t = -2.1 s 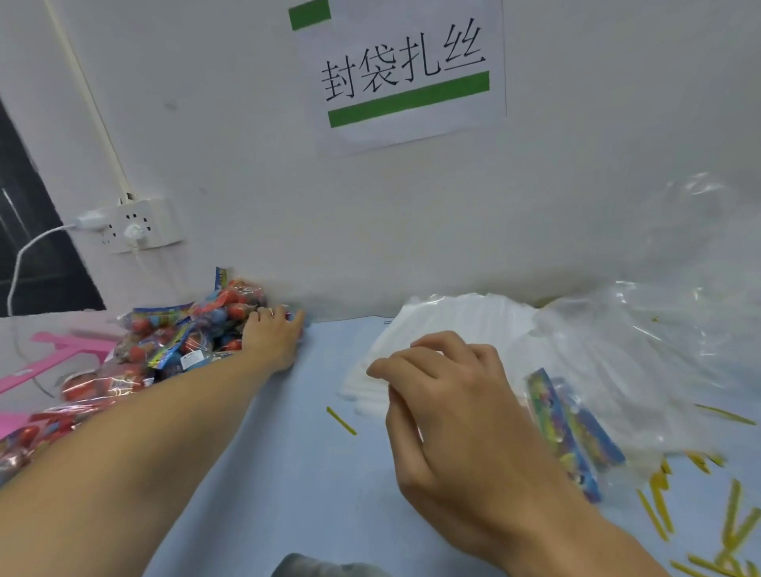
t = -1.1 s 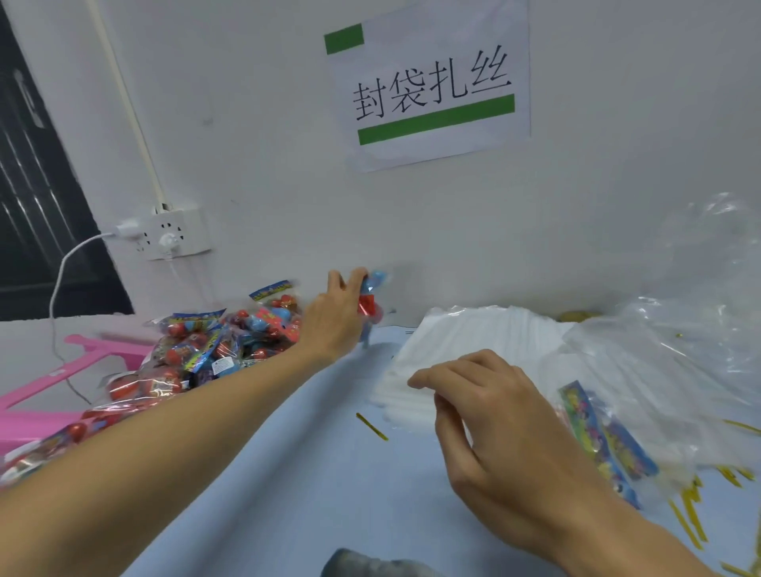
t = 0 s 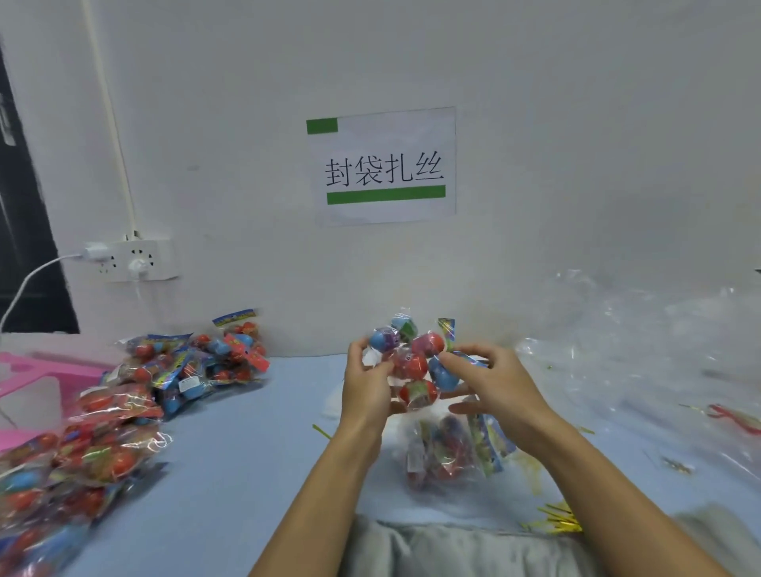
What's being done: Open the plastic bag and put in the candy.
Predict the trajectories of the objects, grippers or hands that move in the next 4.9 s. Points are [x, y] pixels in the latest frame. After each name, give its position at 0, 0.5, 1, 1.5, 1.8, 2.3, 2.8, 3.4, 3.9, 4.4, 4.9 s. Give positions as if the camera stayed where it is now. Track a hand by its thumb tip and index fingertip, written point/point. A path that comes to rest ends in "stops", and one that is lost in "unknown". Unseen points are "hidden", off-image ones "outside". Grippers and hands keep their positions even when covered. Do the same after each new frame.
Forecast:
candy packets with colorful header cards: [414, 359] [371, 359] [430, 355] [426, 354] [429, 349] [443, 360] [423, 360] [429, 365] [427, 367] [429, 371] [430, 364]
left hand: [398, 359]/[392, 338] [332, 341]/[355, 359] [424, 338]/[442, 341] [423, 347]/[403, 329] [435, 345]/[406, 332] [409, 337]/[390, 332] [410, 332]/[398, 339] [404, 326]/[421, 339] [405, 326]/[408, 339] [418, 330]/[415, 336] [410, 329]/[410, 328]
right hand: [438, 354]/[442, 354] [483, 340]/[481, 355] [442, 372]/[444, 361] [445, 361]/[434, 333] [444, 330]/[425, 333] [442, 343]/[440, 343] [422, 348]/[417, 344] [421, 340]/[425, 344] [428, 327]/[416, 344] [434, 332]/[425, 339] [424, 337]/[420, 335]

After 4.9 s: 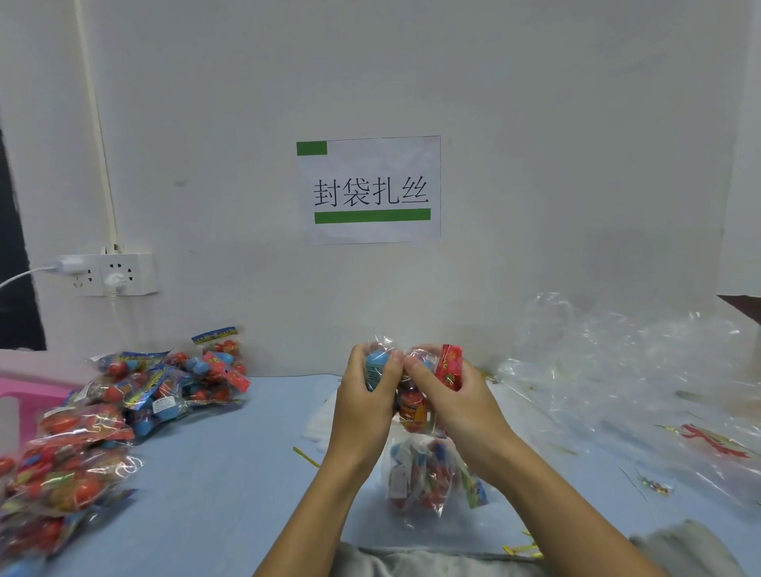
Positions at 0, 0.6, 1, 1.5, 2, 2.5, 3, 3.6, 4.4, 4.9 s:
candy packets with colorful header cards: [415, 383] [475, 365] [428, 389] [536, 343] [517, 378] [475, 395] [481, 411] [458, 398] [450, 408] [445, 407]
clear plastic bag with candy packets: [433, 478] [433, 478] [433, 478] [447, 467] [411, 457] [424, 460] [421, 466] [421, 456] [417, 454] [417, 450]
left hand: [396, 348]/[396, 346] [393, 346]/[403, 346] [399, 348]/[410, 354] [458, 445]/[444, 427] [358, 397]/[356, 374] [442, 383]/[427, 379] [428, 370]/[431, 374] [428, 367]/[430, 339] [433, 371]/[448, 365] [423, 360]/[415, 319]
right hand: [410, 355]/[406, 353] [480, 327]/[472, 343] [410, 350]/[405, 366] [533, 307]/[519, 320] [499, 338]/[497, 353] [446, 360]/[450, 382] [447, 383]/[457, 409] [436, 358]/[428, 381] [420, 388]/[409, 401] [425, 378]/[410, 390]

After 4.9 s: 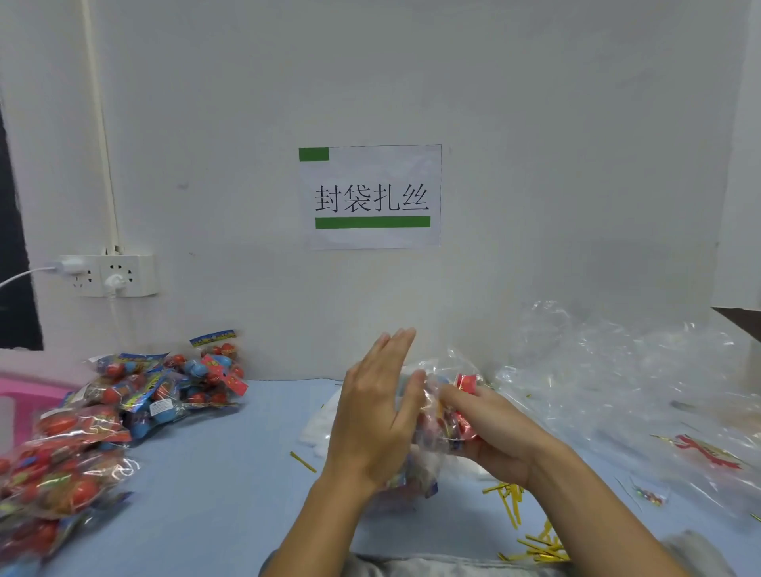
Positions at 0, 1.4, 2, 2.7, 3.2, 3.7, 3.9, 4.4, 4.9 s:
candy packets with colorful header cards: [442, 414] [435, 426] [430, 429] [404, 427] [401, 427] [399, 429] [390, 428] [378, 441] [393, 441]
clear plastic bag with candy packets: [415, 457] [415, 461] [417, 465] [406, 461] [398, 460] [399, 464] [392, 456] [388, 453] [411, 442]
left hand: [421, 368]/[414, 326] [424, 383]/[435, 368] [438, 383]/[457, 375] [426, 373]/[450, 372] [413, 401]/[411, 377] [413, 401]/[411, 381] [381, 399]/[397, 388] [356, 403]/[374, 393] [373, 389]/[390, 399]
right hand: [423, 385]/[408, 397] [407, 411]/[399, 425] [426, 433]/[424, 435] [422, 443]/[403, 441] [410, 395]/[401, 410] [423, 420]/[397, 425] [427, 388]/[416, 413] [442, 452]/[440, 436] [448, 384]/[447, 388]

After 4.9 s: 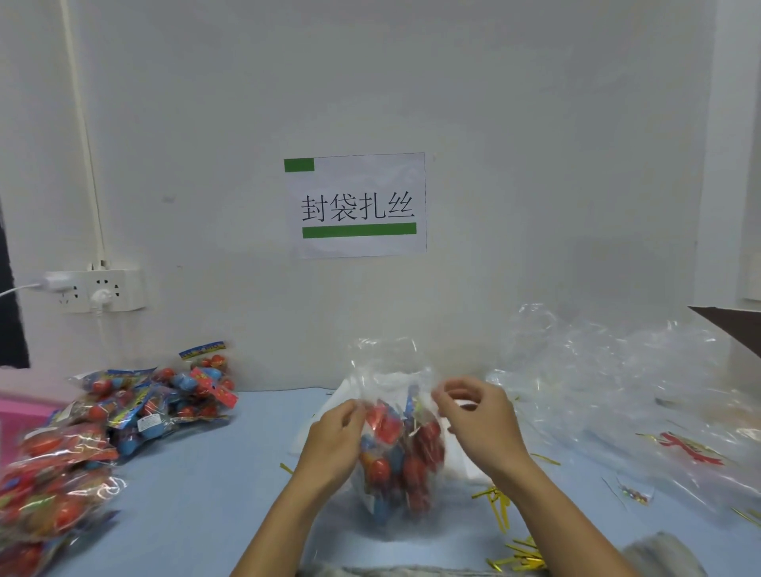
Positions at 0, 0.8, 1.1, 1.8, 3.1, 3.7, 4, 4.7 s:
candy packets with colorful header cards: [380, 450] [377, 456] [366, 462] [375, 437] [373, 452] [377, 459] [374, 461] [374, 465]
left hand: [360, 397]/[377, 407] [336, 383]/[361, 380] [339, 382]/[354, 387] [407, 500]/[386, 412] [358, 401]/[375, 420] [352, 421]/[360, 431] [355, 412]/[363, 427] [347, 412]/[357, 433]
right hand: [433, 390]/[432, 394] [435, 378]/[450, 365] [434, 420]/[444, 383] [408, 501]/[401, 402] [482, 410]/[463, 364] [406, 398]/[399, 394] [402, 388]/[403, 408] [410, 419]/[409, 425]

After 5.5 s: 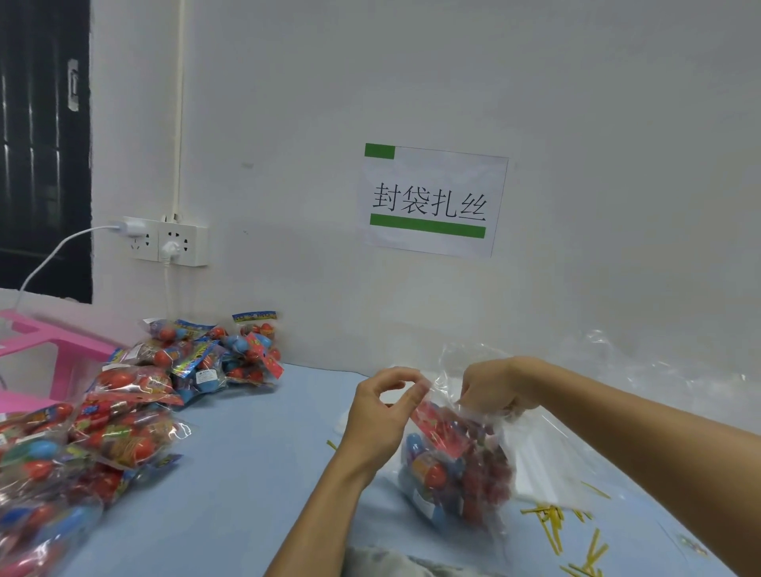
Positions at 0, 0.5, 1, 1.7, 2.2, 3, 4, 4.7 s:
candy packets with colorful header cards: [435, 454] [431, 456] [446, 445] [444, 425] [450, 432] [436, 426] [431, 422] [423, 440]
clear plastic bag with candy packets: [458, 459] [454, 465] [473, 455] [474, 442] [481, 460] [466, 456] [462, 449] [446, 460]
left hand: [428, 377]/[429, 383] [437, 451]/[410, 378] [457, 491]/[446, 431] [465, 457]/[445, 414] [465, 455]/[442, 428] [453, 440]/[403, 368] [469, 446]/[427, 382] [451, 469]/[423, 412]
right hand: [472, 411]/[479, 423] [475, 409]/[473, 414] [465, 387]/[462, 383] [474, 384]/[475, 384] [475, 405]/[483, 413] [455, 410]/[463, 411] [453, 393]/[451, 393] [467, 414]/[494, 413]

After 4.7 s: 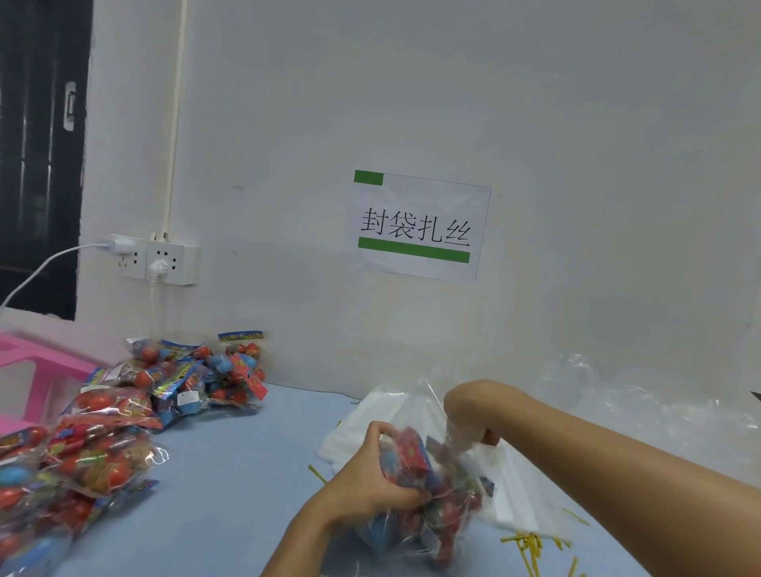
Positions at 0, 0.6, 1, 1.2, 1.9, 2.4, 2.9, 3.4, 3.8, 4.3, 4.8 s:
candy packets with colorful header cards: [403, 466] [404, 465] [404, 466] [403, 458] [397, 464] [396, 462] [382, 459] [369, 442] [390, 460] [396, 464] [398, 455]
clear plastic bag with candy packets: [426, 487] [425, 485] [425, 477] [419, 466] [416, 472] [422, 472] [407, 467] [397, 441] [416, 469] [421, 479] [423, 463]
left hand: [430, 496]/[405, 436] [431, 494]/[404, 432] [433, 496]/[405, 433] [436, 499]/[403, 423] [427, 493]/[396, 435] [424, 489]/[396, 430] [401, 474]/[389, 429] [392, 446]/[379, 409] [408, 462]/[398, 421] [424, 478]/[407, 421] [421, 459]/[400, 411]
right hand: [448, 439]/[473, 439] [459, 443]/[477, 451] [476, 432]/[471, 439] [444, 419]/[462, 425] [452, 416]/[454, 433] [474, 486]/[474, 499] [470, 460]/[463, 466] [474, 478]/[470, 480] [462, 471]/[455, 476] [470, 475]/[464, 486] [476, 461]/[475, 473]

